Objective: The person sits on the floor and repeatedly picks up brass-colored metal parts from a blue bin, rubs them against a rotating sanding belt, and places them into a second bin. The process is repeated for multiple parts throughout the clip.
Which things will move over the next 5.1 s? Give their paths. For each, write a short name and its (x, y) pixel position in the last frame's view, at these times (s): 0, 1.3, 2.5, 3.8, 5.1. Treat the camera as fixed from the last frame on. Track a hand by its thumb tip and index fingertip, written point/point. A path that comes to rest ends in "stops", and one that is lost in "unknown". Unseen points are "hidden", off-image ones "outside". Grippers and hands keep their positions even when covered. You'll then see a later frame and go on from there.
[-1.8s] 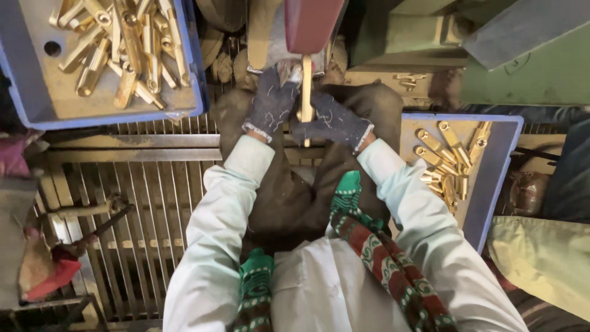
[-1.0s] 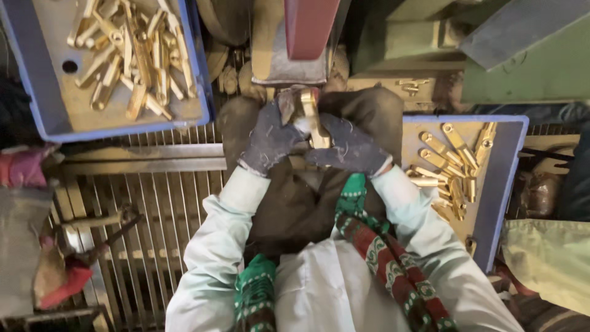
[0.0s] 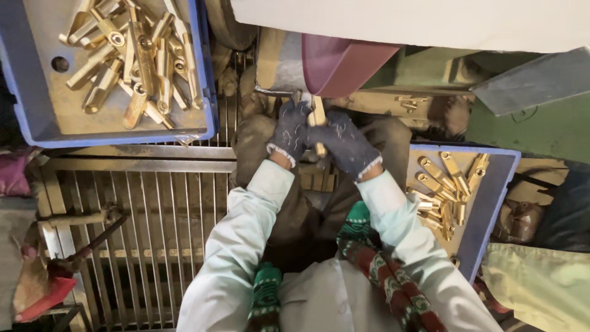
brass lever handle: (318, 120) (57, 62) stops
brass lever handle: hidden hidden (327, 115) (330, 95) (308, 95)
left hand: (308, 101)/(312, 96) (279, 131)/(279, 116) (286, 116)/(288, 108) (292, 99)/(290, 94) (282, 65)/(271, 61)
right hand: (307, 135)/(306, 136) (394, 186)/(397, 184) (350, 122)/(356, 96) (353, 90)/(358, 79) (314, 116)/(308, 119)

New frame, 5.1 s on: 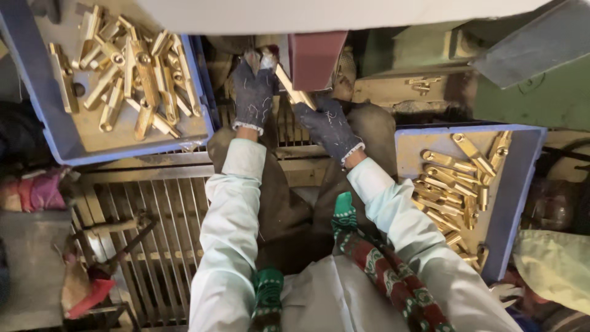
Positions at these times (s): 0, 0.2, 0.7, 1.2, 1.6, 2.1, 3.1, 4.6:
brass lever handle: (293, 88) (288, 92) (289, 92) (302, 76) (310, 101) (307, 88) (328, 87) (316, 126)
left hand: (266, 61)/(257, 59) (263, 69)/(246, 67) (250, 92)/(250, 70) (268, 87)/(265, 84) (282, 104)/(283, 105) (271, 104)/(272, 81) (298, 86)/(295, 93) (281, 130)/(285, 99)
right hand: (298, 106)/(294, 111) (298, 116)/(298, 117) (308, 109)/(316, 80) (319, 70)/(326, 59) (324, 91)/(329, 81) (326, 98)/(340, 78) (347, 83)/(354, 71) (328, 146)/(342, 116)

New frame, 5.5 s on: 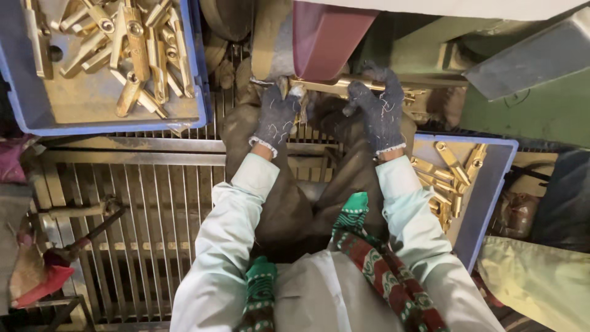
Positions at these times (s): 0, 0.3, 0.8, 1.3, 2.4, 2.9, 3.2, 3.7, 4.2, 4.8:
brass lever handle: (334, 88) (329, 93) (310, 101) (320, 124) (321, 111) (326, 108) (278, 126) (199, 105) (119, 84) (119, 84)
brass lever handle: hidden hidden hidden hidden hidden hidden hidden (454, 160) (433, 170) (347, 150)
left hand: (299, 89)/(290, 86) (297, 90)/(294, 75) (304, 73)/(309, 65) (302, 113)/(306, 101) (315, 82)/(322, 79) (309, 100)/(320, 88) (244, 101)/(255, 93) (161, 90)/(179, 77) (249, 95)/(259, 78) (332, 149)/(328, 119)
right hand: (354, 82)/(364, 67) (342, 112)/(352, 86) (302, 133)/(301, 111) (316, 132)/(309, 132) (304, 147)/(308, 124) (319, 142)/(317, 125) (324, 168)/(333, 133) (423, 166)/(427, 155) (413, 173)/(416, 161) (365, 138)/(346, 141)

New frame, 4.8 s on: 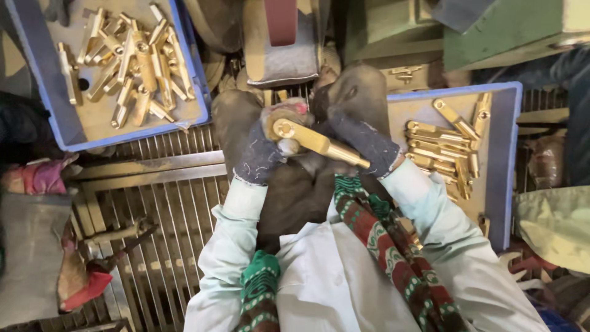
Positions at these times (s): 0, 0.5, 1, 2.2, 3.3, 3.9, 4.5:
brass lever handle: (319, 143) (297, 84) (303, 76) (273, 76) (293, 56) (310, 88) (296, 84)
left hand: (302, 144)/(295, 114) (265, 105)/(259, 100) (277, 87)/(277, 87) (252, 51)/(241, 52) (260, 77)/(258, 63) (282, 91)/(281, 94) (263, 98)/(261, 70)
right hand: (335, 129)/(320, 134) (316, 85)/(311, 69) (319, 68)/(315, 63) (283, 104)/(284, 107) (314, 60)/(321, 41) (325, 79)/(330, 70) (320, 93)/(330, 64)

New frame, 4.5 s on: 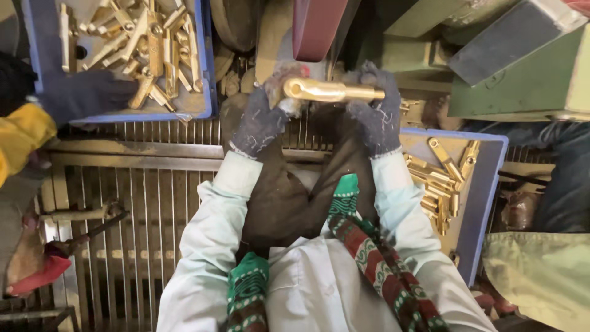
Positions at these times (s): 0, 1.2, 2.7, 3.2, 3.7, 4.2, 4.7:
brass lever handle: (332, 91) (348, 87) (320, 94) (323, 112) (330, 131) (327, 98) (338, 93)
left hand: (298, 99)/(299, 71) (318, 82)/(312, 82) (314, 75)/(318, 69) (304, 107)/(308, 98) (326, 131)/(329, 104) (321, 80)/(324, 70) (328, 96)/(330, 87)
right hand: (352, 105)/(366, 79) (363, 92)/(371, 78) (308, 127)/(309, 101) (319, 119)/(312, 119) (316, 163)/(326, 137) (311, 132)/(315, 110) (333, 98)/(325, 105)

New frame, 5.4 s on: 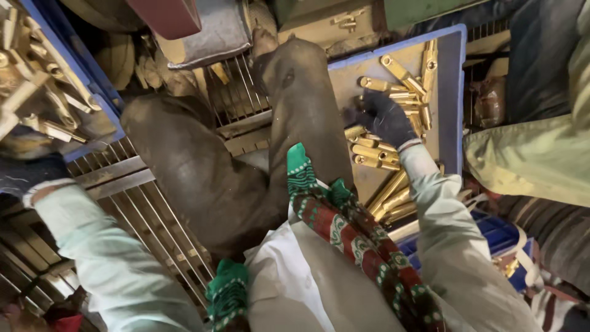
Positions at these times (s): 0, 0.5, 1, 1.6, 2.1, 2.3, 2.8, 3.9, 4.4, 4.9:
brass lever handle: (20, 100) outside stops
brass lever handle: (385, 87) (379, 118) (253, 121) (214, 41) (237, 37) (210, 49) (179, 34) (193, 63) (211, 38) (238, 61)
left hand: outside (117, 123)/(125, 95) (223, 124)/(215, 88) (183, 63)/(182, 63) (216, 56)/(209, 48) (176, 67)/(167, 43) (142, 11)/outside (146, 80)/(132, 43) (178, 61)/(176, 68) (207, 66)/(208, 66)
right hand: (354, 115)/(358, 97) (372, 129)/(368, 114) (284, 91)/(262, 98) (232, 29)/(230, 16) (257, 27)/(258, 8) (240, 57)/(235, 28) (199, 69)/(200, 61) (226, 66)/(224, 33) (230, 33)/(235, 14) (253, 50)/(257, 39)

